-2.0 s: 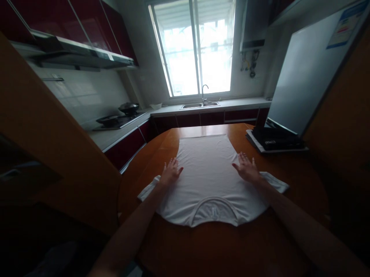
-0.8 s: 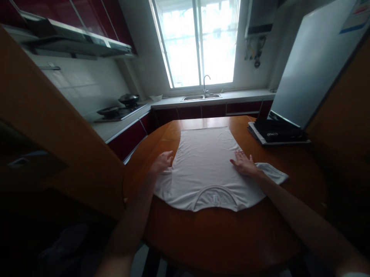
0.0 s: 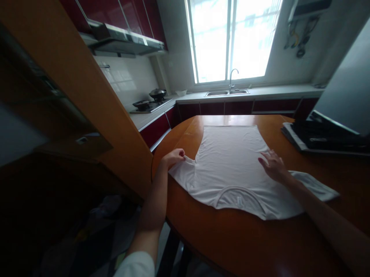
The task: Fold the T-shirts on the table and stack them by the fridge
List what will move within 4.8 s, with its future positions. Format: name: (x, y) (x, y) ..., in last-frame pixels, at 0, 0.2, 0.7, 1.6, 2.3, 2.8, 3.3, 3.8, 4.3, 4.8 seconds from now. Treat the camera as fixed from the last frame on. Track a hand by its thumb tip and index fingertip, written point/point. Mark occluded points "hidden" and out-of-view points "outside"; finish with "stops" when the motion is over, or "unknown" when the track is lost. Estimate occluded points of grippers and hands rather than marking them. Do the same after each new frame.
left hand: (185, 160)/(185, 157) (186, 159)/(186, 156) (186, 157)/(184, 155) (192, 158)/(186, 161) (204, 159)/(205, 159) (206, 157)/(204, 157) (207, 158)/(204, 158) (203, 159)/(202, 153) (196, 153)/(197, 153) (197, 159)/(195, 160)
right hand: (259, 158)/(260, 153) (260, 157)/(260, 153) (260, 157)/(259, 152) (260, 158)/(258, 153) (255, 163)/(252, 160) (218, 179)/(216, 179) (220, 176)/(219, 177) (200, 202)/(192, 183) (200, 182)/(194, 172) (209, 159)/(208, 161)

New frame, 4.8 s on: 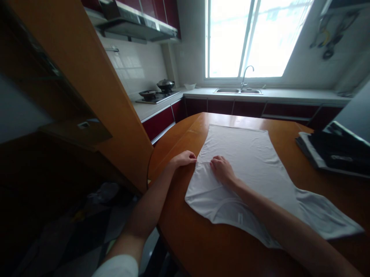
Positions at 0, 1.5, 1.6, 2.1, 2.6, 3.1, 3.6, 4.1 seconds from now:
left hand: (198, 161)/(196, 162) (194, 158)/(196, 159) (196, 157)/(198, 158) (207, 160)/(208, 160) (209, 162)/(208, 162) stops
right hand: (211, 162)/(210, 165) (212, 163)/(209, 163) (212, 162)/(209, 162) (219, 160)/(213, 157) (219, 160)/(213, 157) (220, 178)/(219, 178) (214, 179)/(218, 177) (219, 178)/(214, 171)

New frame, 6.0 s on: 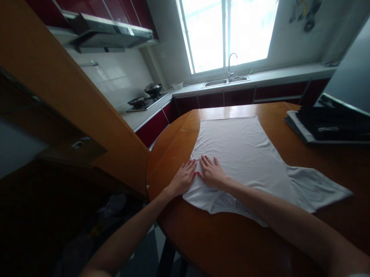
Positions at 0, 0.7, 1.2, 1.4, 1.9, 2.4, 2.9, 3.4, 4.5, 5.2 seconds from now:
white T-shirt: (235, 157) (235, 157) (235, 157) (235, 157) (232, 152) (233, 153) (233, 151) (239, 149) (239, 150) (239, 153)
left hand: (196, 173)/(198, 164) (196, 176)/(196, 164) (225, 165)/(227, 153) (237, 178)/(241, 165) (236, 175)/(240, 166) (235, 172)/(238, 165) (240, 182)/(247, 181) (268, 188)/(272, 189) (258, 175)/(261, 178) (274, 225)/(274, 229)
right hand: (197, 172)/(199, 160) (197, 170)/(199, 158) (249, 152)/(246, 144) (313, 168)/(311, 162) (326, 178)/(328, 178) (293, 162)/(286, 156) (279, 163)/(279, 163) (277, 160)/(279, 162) (270, 155)/(268, 156) (280, 152)/(276, 154)

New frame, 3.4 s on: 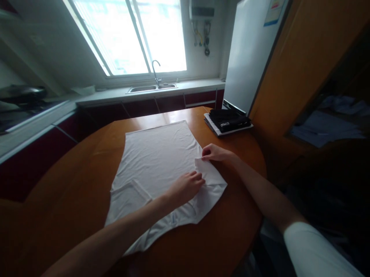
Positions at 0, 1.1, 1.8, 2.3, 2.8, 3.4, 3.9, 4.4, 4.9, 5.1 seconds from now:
white T-shirt: (164, 163) (166, 163) (163, 167) (163, 167) (166, 166) (164, 165) (158, 167) stops
left hand: (199, 187)/(203, 187) (189, 179)/(192, 181) (206, 220)/(208, 224) (219, 198)/(223, 194) (225, 210)/(224, 197) (228, 214)/(224, 194) (229, 216)/(224, 194) (229, 215)/(227, 198) (214, 198)/(213, 186) (206, 199)/(199, 179)
right hand: (201, 159)/(204, 159) (198, 156)/(197, 157) (203, 151)/(202, 153) (203, 158)/(203, 159) (204, 152)/(203, 155) (204, 153)/(205, 157) (203, 156)/(204, 158) (196, 157)/(198, 158) (202, 146)/(199, 147) (195, 155)/(189, 150)

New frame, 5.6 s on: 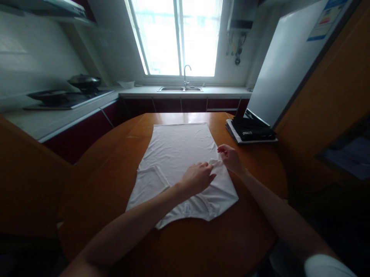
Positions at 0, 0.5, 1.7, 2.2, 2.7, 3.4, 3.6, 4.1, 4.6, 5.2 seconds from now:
left hand: (215, 176)/(214, 173) (207, 166)/(211, 165) (208, 166)/(209, 167) (208, 166)/(209, 167) (208, 165)/(209, 156) (212, 171)/(216, 162) (213, 170)/(214, 160) (210, 154)/(210, 145) (170, 167)/(169, 156) (166, 179)/(162, 164)
right hand: (221, 152)/(217, 152) (223, 157)/(221, 161) (215, 151)/(212, 157) (212, 158)/(211, 160) (213, 157)/(212, 157) (214, 156)/(211, 153) (214, 156)/(211, 153) (214, 154)/(212, 150) (207, 161)/(203, 150) (200, 173)/(203, 156)

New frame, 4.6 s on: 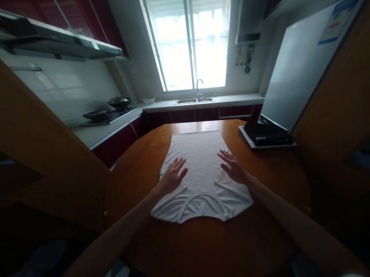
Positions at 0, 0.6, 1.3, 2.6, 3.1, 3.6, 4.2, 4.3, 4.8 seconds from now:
left hand: (187, 169)/(186, 159) (184, 180)/(181, 167) (185, 180)/(182, 166) unknown
right hand: (221, 164)/(217, 154) (214, 176)/(216, 160) (213, 177)/(216, 163) stops

